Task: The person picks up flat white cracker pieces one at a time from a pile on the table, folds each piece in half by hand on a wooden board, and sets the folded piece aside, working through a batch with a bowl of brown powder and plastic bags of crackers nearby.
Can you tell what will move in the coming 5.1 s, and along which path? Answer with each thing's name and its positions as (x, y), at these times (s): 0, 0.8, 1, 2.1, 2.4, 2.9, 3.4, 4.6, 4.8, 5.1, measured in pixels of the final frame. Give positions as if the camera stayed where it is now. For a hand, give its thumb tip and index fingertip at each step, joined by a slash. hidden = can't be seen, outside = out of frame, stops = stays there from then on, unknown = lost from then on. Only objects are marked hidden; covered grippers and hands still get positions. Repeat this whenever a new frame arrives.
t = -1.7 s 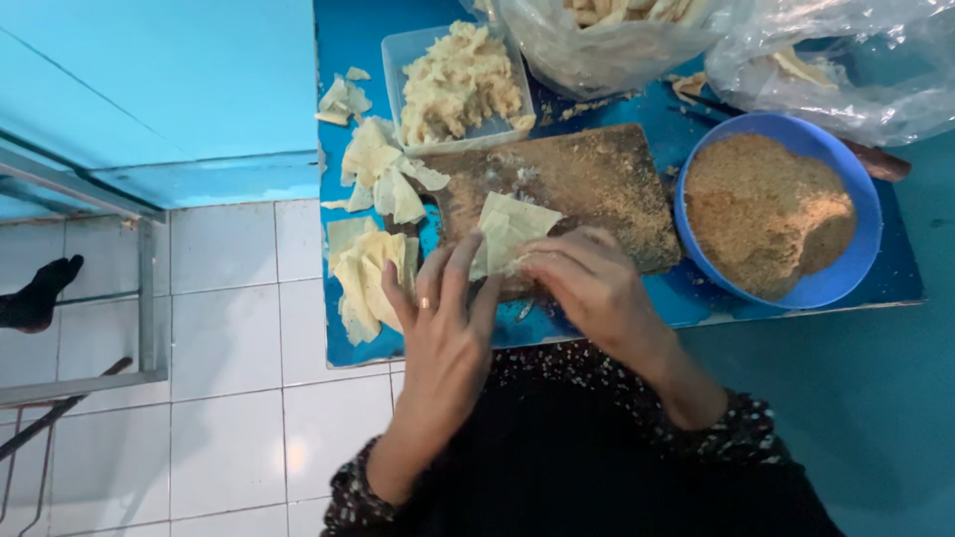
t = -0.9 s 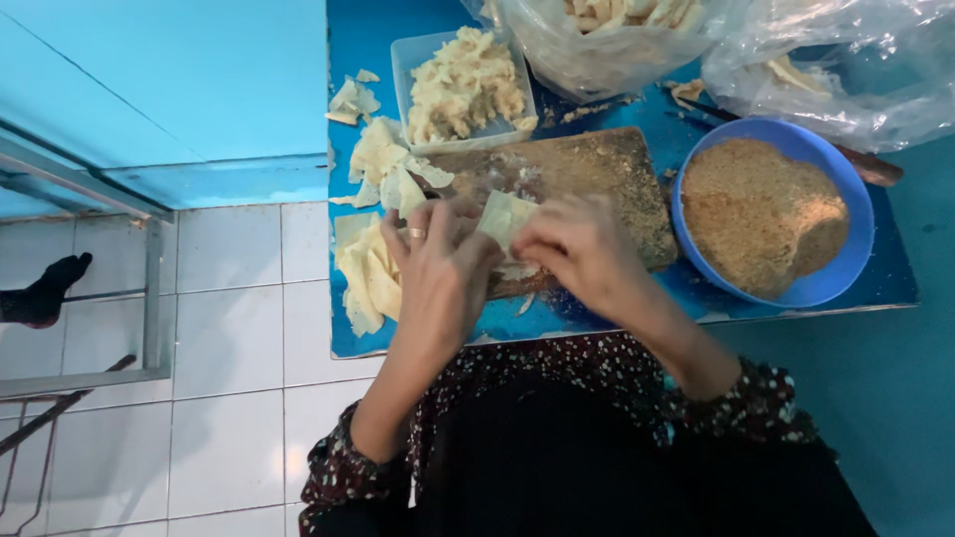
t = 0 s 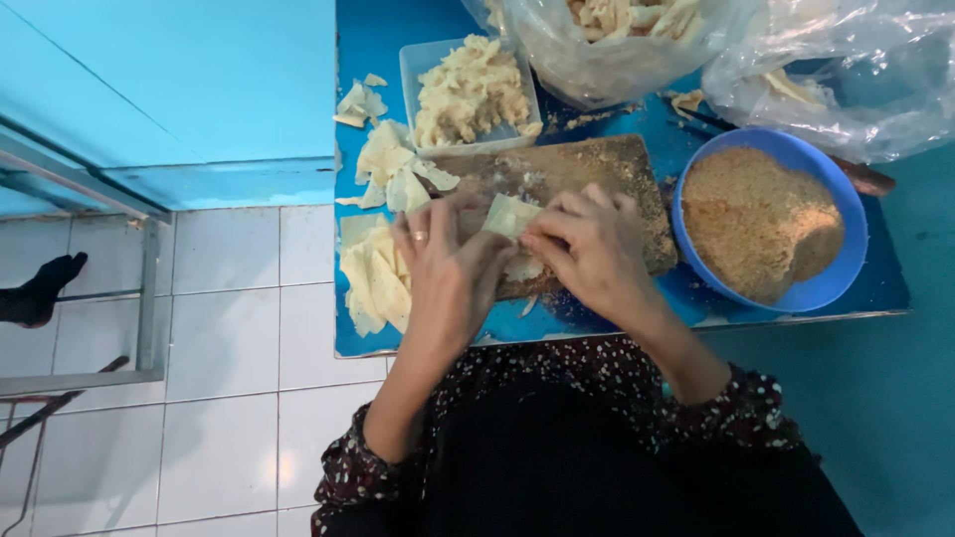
pale pastry wrapper: (522, 267) (522, 267) (522, 267) (522, 267) (522, 267) (533, 227) (526, 227) (511, 219) (509, 225) (511, 214)
left hand: (510, 257)/(500, 246) (498, 247)/(489, 216) (494, 249)/(492, 223) (478, 261)/(464, 262) (481, 263)/(472, 266) (487, 265)/(492, 245) (491, 271)/(493, 261) (495, 239)/(488, 234) stops
right hand: (525, 242)/(532, 234) (514, 185)/(528, 170) (518, 198)/(529, 182) (702, 237)/(718, 215) (533, 250)/(549, 228) (546, 259)/(557, 247) (539, 257)/(540, 240) (519, 236)/(523, 226) (520, 234)/(524, 222) (524, 245)/(522, 226)

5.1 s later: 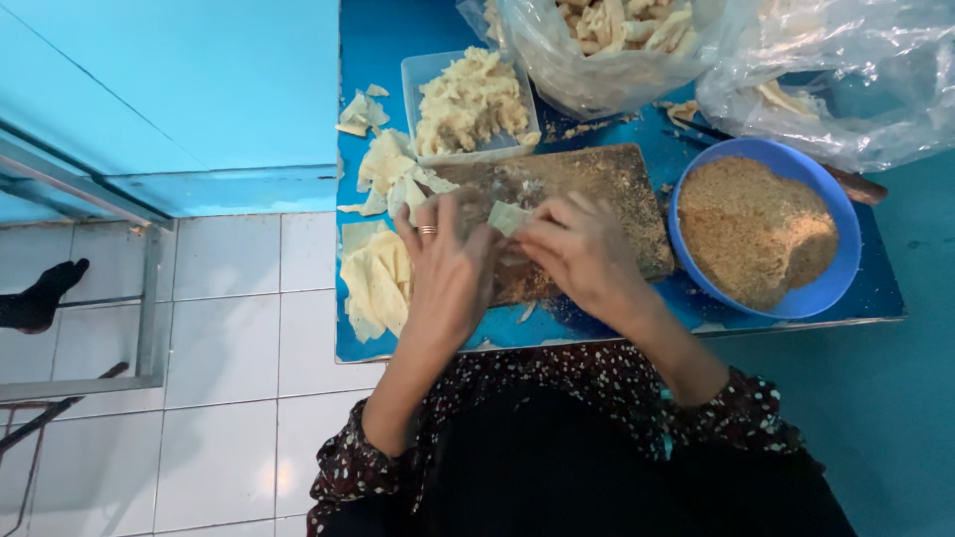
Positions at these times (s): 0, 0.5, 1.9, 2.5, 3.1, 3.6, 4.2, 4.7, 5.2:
pale pastry wrapper: hidden hidden (518, 262) (511, 268) (508, 266) (498, 263) (493, 255) (492, 253) (497, 261)
left hand: (494, 246)/(490, 240) (483, 248)/(466, 218) (497, 253)/(489, 242) (477, 277)/(474, 267) (486, 277)/(487, 258) (487, 307)/(493, 281) (494, 281)/(484, 271) stops
right hand: (523, 252)/(521, 234) (505, 222)/(513, 209) (721, 273)/(690, 228) (591, 262)/(611, 221) (538, 270)/(549, 253) (527, 285)/(517, 265) (515, 276)/(517, 265) stops

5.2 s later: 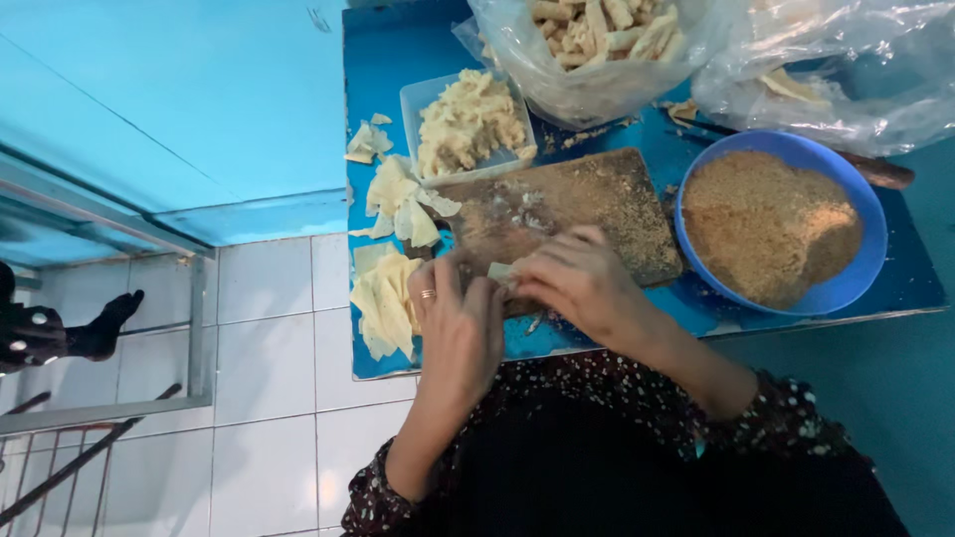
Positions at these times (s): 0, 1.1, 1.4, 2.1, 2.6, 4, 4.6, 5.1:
pale pastry wrapper: (501, 274) (495, 261) (498, 271) (524, 279) (519, 268) stops
wooden-handled knife: (867, 169) (867, 169) (867, 169) (867, 169) (874, 164) (902, 231) (581, 306) (589, 316)
left hand: (498, 291)/(491, 286) (421, 270)/(409, 260) (374, 306)/(358, 291) (518, 298)/(510, 280) (512, 276)/(500, 270) (515, 282)/(508, 265) stops
right hand: (521, 296)/(520, 280) (485, 231)/(509, 201) (503, 273)/(504, 257) (565, 288)/(555, 239) (864, 183)/(867, 147) outside/(954, 253) (617, 346)/(629, 308) (627, 359)/(618, 313)

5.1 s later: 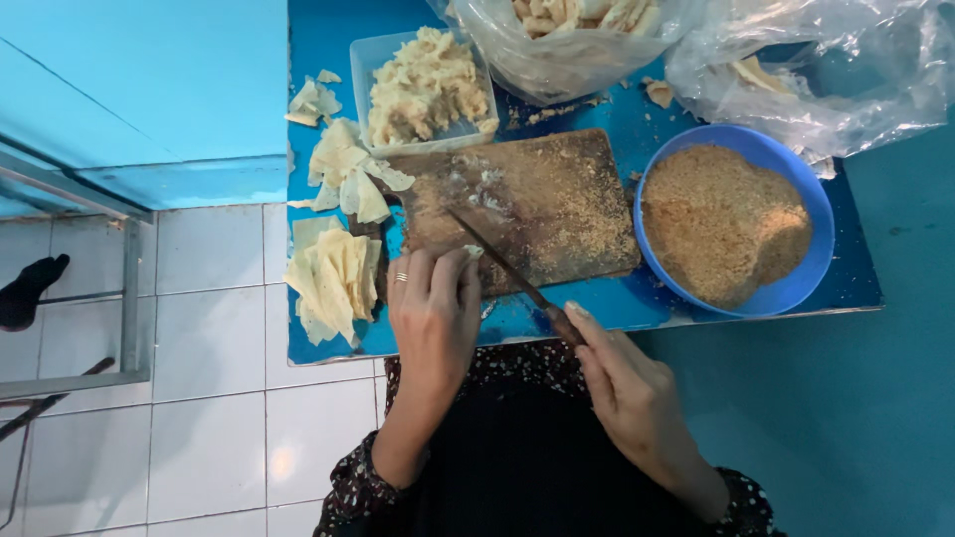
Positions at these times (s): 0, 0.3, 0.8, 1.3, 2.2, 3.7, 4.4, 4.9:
pale pastry wrapper: (469, 252) (466, 253) (459, 247) (539, 208) hidden hidden hidden hidden
wooden-handled knife: (543, 304) (541, 313) (553, 313) (715, 105) (690, 115) stops
pale pastry wrapper: hidden hidden hidden hidden hidden (517, 221) (462, 242) (469, 243)
left hand: (470, 263)/(463, 254) (470, 262)/(465, 255) (457, 263)/(450, 253) (530, 220)/(518, 206) (259, 278)/(249, 264) (473, 301)/(431, 201) (405, 252)/(390, 219) (276, 306)/(277, 289)
right hand: (579, 349)/(573, 303) (572, 364)/(565, 312) (590, 369)/(575, 315) (769, 122)/(778, 86) (571, 301)/(553, 266) (548, 216)/(546, 194) (474, 239)/(465, 217) (320, 301)/(318, 284)

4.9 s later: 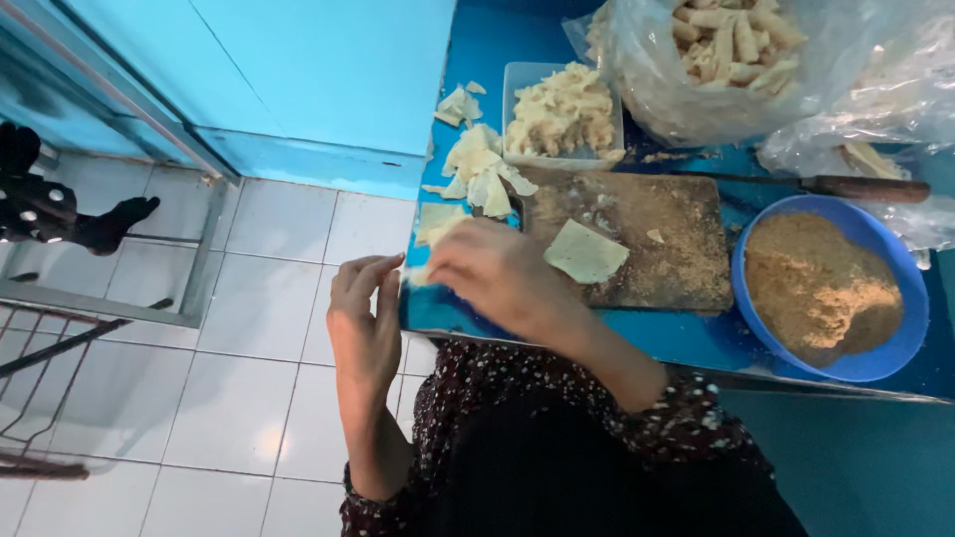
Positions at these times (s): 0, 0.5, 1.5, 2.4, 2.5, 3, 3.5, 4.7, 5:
pale pastry wrapper: (422, 273) (575, 257) (594, 265) (578, 258) stops
left hand: (396, 272)/(399, 257) (569, 268)/(560, 243) (573, 258)/(554, 216) (560, 272)/(563, 252) (561, 278)/(567, 260) (567, 302)/(573, 266) (569, 303)/(579, 268) (566, 305)/(578, 270) (552, 297)/(577, 263)
right hand: (442, 275)/(441, 260) (628, 236)/(580, 236) (611, 294)/(657, 210) (583, 255)/(588, 205) (590, 235)/(591, 189) (574, 162)/(576, 169) (591, 165)/(598, 160) (613, 232)/(561, 198) (739, 253)/(691, 183)

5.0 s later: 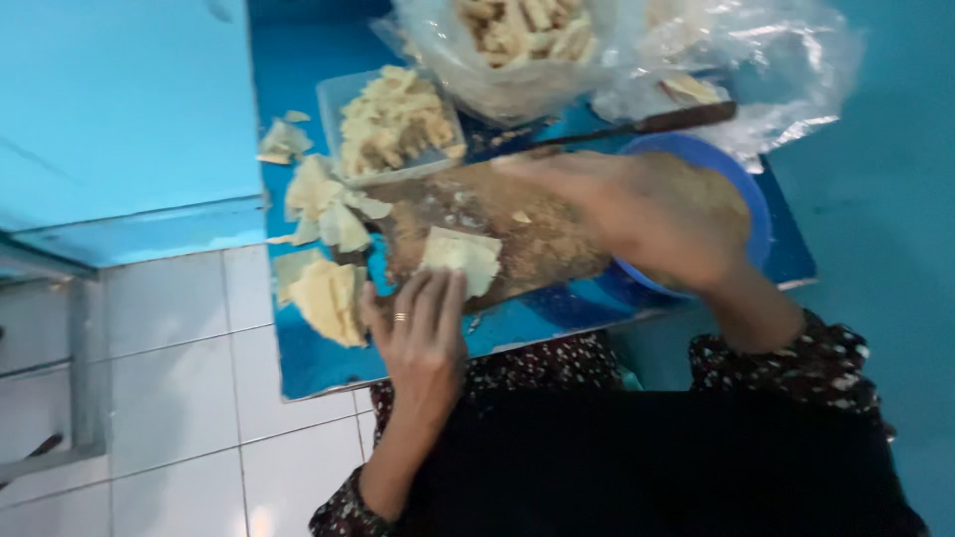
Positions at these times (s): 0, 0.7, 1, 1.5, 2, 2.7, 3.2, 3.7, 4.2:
left hand: (444, 310)/(455, 269) (426, 303)/(415, 283) (434, 301)/(418, 293) (448, 299)/(440, 295) (460, 294)/(457, 272) (467, 292)/(456, 277) (455, 311)/(455, 277) (470, 296)/(451, 281) (454, 280)/(447, 274)
right hand: (592, 216)/(522, 165) (628, 236)/(627, 203) (518, 258)/(536, 215) (527, 265)/(504, 247) (502, 265)/(505, 249) (493, 273)/(500, 251) (489, 278)/(475, 259) (489, 288)/(477, 268) (477, 272)/(468, 247)

